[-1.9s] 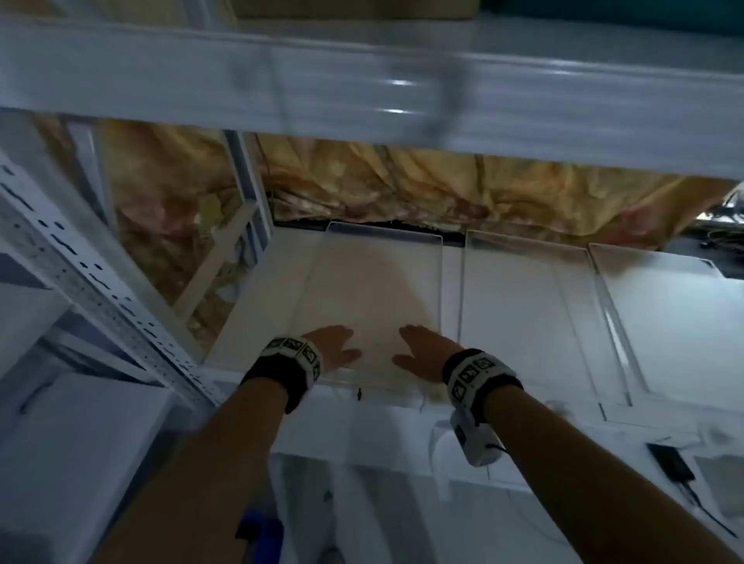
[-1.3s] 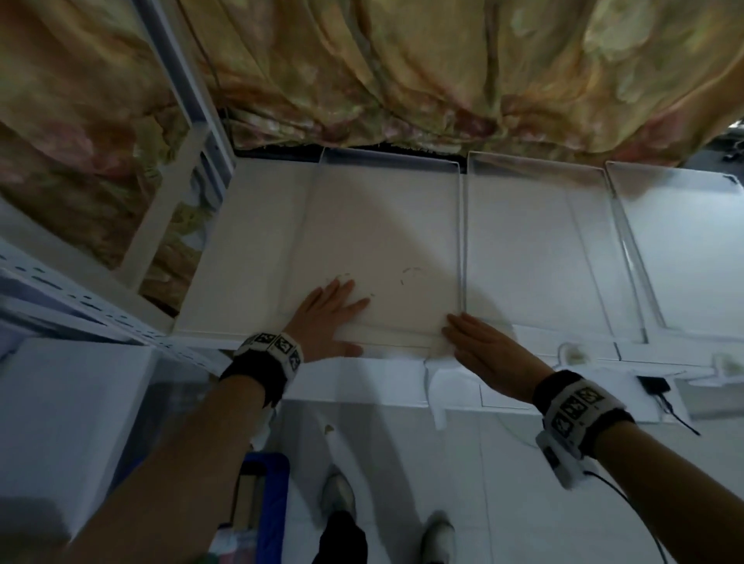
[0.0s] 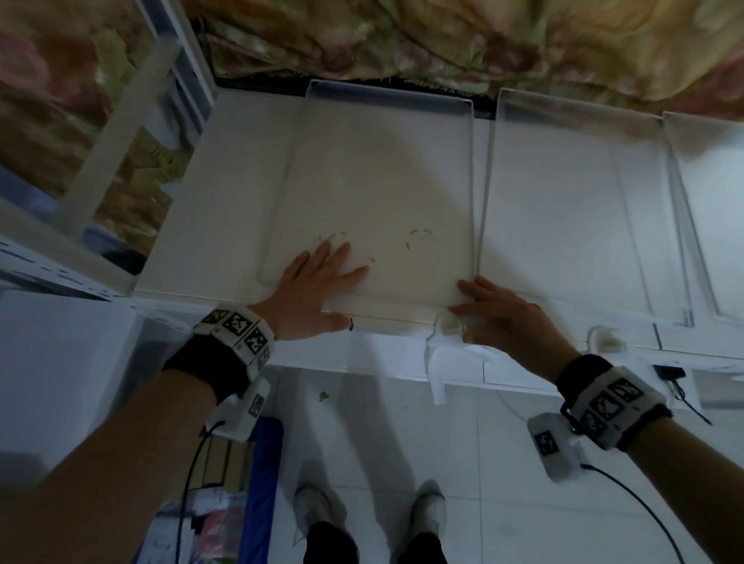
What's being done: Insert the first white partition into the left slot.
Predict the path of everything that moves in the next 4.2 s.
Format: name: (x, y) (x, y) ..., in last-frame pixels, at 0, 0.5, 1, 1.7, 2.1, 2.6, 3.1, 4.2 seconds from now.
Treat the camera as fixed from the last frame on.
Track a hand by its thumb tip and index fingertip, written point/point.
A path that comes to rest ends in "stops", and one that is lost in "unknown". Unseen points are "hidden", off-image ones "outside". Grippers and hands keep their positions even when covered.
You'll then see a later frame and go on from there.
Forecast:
translucent white partition panel: (381, 195) (377, 194) (373, 188) (371, 186) (370, 186) (369, 187) (368, 189) (464, 120)
small white slot clip: (449, 326) (448, 324) (404, 322) (378, 322) (365, 321) stops
left hand: (349, 317)/(364, 261) (352, 317)/(365, 261) (351, 318)/(367, 261) (352, 318)/(368, 261) (353, 317)/(367, 261) (351, 316)/(362, 258) (276, 226)/(272, 231) (436, 76)/(437, 118)
right hand: (463, 337)/(453, 309) (468, 340)/(456, 310) (426, 333)/(432, 309) (399, 333)/(428, 307) (386, 331)/(422, 299) (385, 329)/(415, 289) (416, 297)/(427, 257) (492, 125)/(482, 146)

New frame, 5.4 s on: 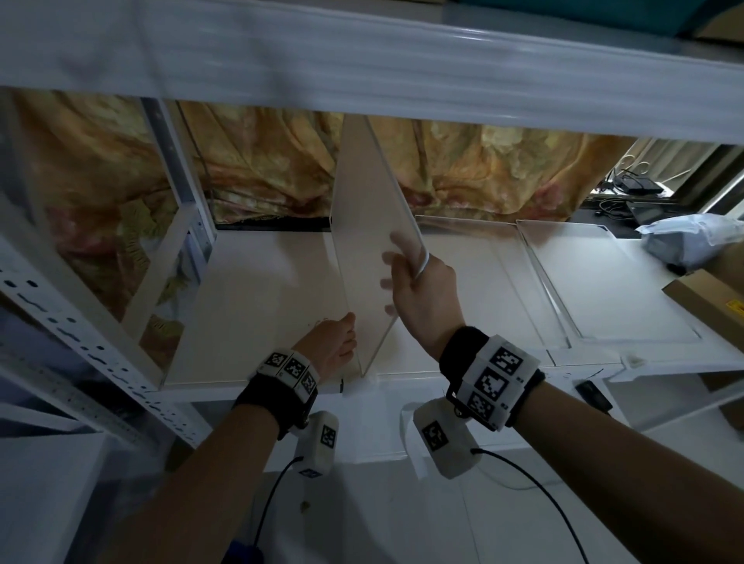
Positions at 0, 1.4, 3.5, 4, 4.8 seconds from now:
translucent white partition panel: (372, 238) (379, 217) (369, 232) (363, 245) (368, 245)
left hand: (356, 315)/(351, 326) (413, 214)/(404, 172) unknown
right hand: (396, 254)/(390, 231) (384, 258)/(384, 240) (369, 205)/(359, 199) (366, 223)/(362, 200) (366, 224)/(367, 202)

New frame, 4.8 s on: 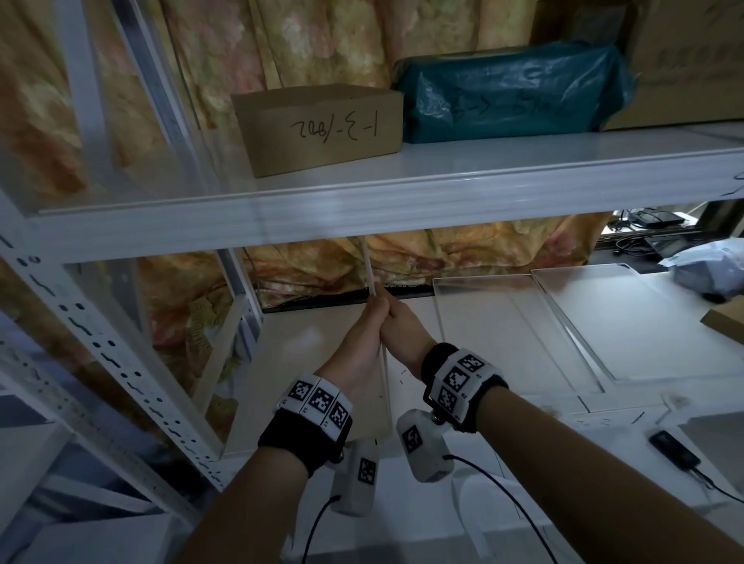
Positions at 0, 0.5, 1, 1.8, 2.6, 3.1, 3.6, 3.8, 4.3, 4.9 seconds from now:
left hand: (379, 296)/(380, 295) (379, 298)/(379, 296) (381, 300)/(381, 296) (380, 301)/(376, 296) (376, 297)/(380, 293) (378, 295)/(382, 292) (377, 298)/(380, 294) (376, 297)/(378, 294) (390, 286)/(389, 280) (392, 263)/(378, 257)
right hand: (372, 300)/(374, 281) (368, 299)/(367, 282) (371, 302)/(369, 283) (370, 307)/(370, 287) (366, 301)/(367, 283) (368, 302)/(366, 286) (370, 303)/(370, 284) (367, 303)/(366, 285) (368, 298)/(372, 292) (380, 278)/(372, 278)

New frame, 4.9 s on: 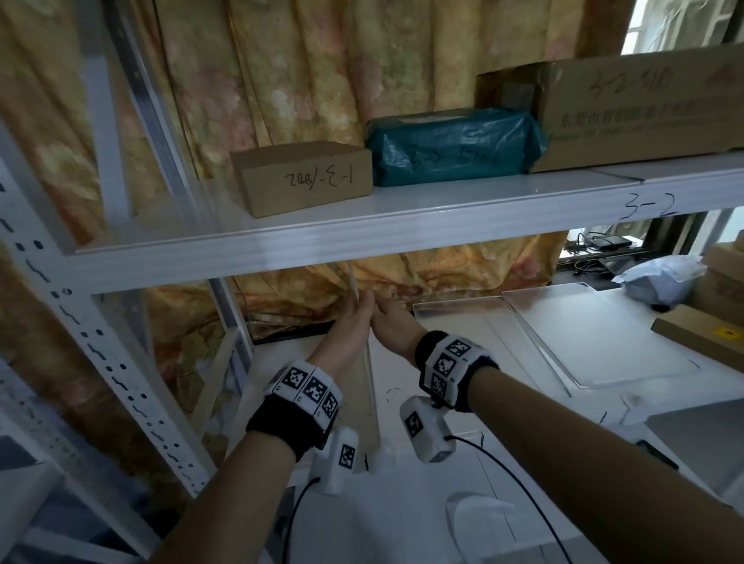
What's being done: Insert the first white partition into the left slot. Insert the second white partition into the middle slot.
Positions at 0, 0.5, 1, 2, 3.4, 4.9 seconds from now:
translucent white partition panel: (365, 337) (380, 335) stops
translucent white partition panel: (482, 340) (482, 340) (482, 340) (475, 347) (470, 344) (466, 343)
small white slot clip: hidden hidden hidden (522, 428) (521, 431) (502, 432)
left hand: (369, 284)/(358, 281) (442, 287)/(450, 300) (488, 366)/(476, 363) (487, 428)/(472, 412) (481, 432)/(474, 414) (481, 434)/(478, 414)
right hand: (360, 298)/(354, 300) (443, 314)/(438, 309) (536, 382)/(527, 377) (534, 423)/(513, 412) (534, 425)/(507, 394) (515, 424)/(494, 405)

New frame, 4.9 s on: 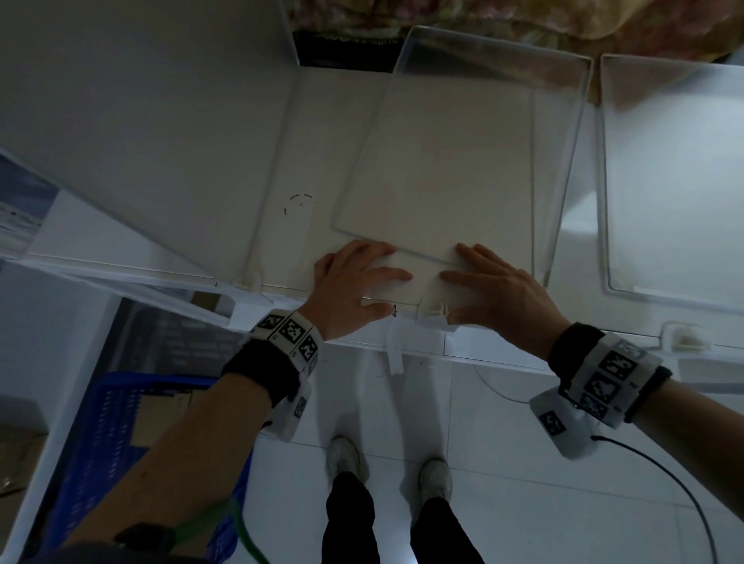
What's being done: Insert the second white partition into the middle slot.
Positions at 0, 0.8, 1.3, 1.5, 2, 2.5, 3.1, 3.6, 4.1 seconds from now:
translucent white partition panel: (467, 149) (463, 149) (459, 149) (458, 150) (458, 158) (458, 157) (457, 171) (507, 107) (602, 161)
small white slot clip: (432, 312) (416, 309) (409, 307) stops
left hand: (392, 309)/(409, 277) (390, 307)/(407, 276) (392, 308)/(407, 278) (392, 308)/(409, 279) (393, 303)/(402, 275) (349, 252)/(358, 239) (343, 198)/(333, 211) (442, 123)/(444, 139) (558, 250)/(576, 189)
right hand: (449, 316)/(443, 271) (434, 311)/(426, 270) (425, 312)/(420, 266) (423, 312)/(419, 263) (433, 284)/(443, 233) (466, 275)/(471, 249) (462, 296)/(473, 252) (499, 107)/(504, 96) (697, 75)/(683, 59)

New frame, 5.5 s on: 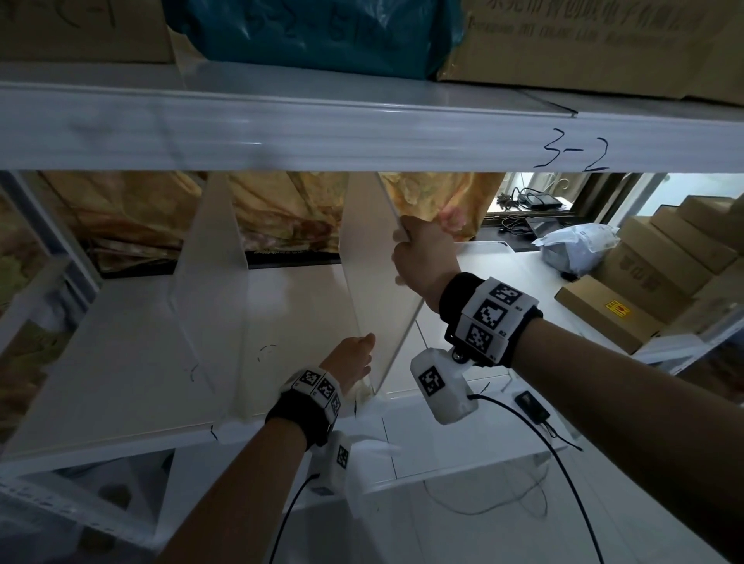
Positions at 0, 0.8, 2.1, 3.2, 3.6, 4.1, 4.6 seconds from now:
translucent white partition panel: (378, 273) (374, 275) (369, 262) (371, 287) (366, 289) (370, 287) (378, 288)
left hand: (375, 337)/(375, 348) (371, 256)/(373, 266) (393, 223)/(404, 223) (400, 218)/(377, 211) (371, 241)/(378, 242) (370, 273)/(375, 271) (402, 272)/(404, 273)
right hand: (406, 249)/(389, 236) (386, 246)/(379, 219) (374, 253)/(374, 243) (370, 269)/(381, 233) (372, 268)/(372, 224) (377, 251)/(369, 258) (399, 275)/(376, 279)

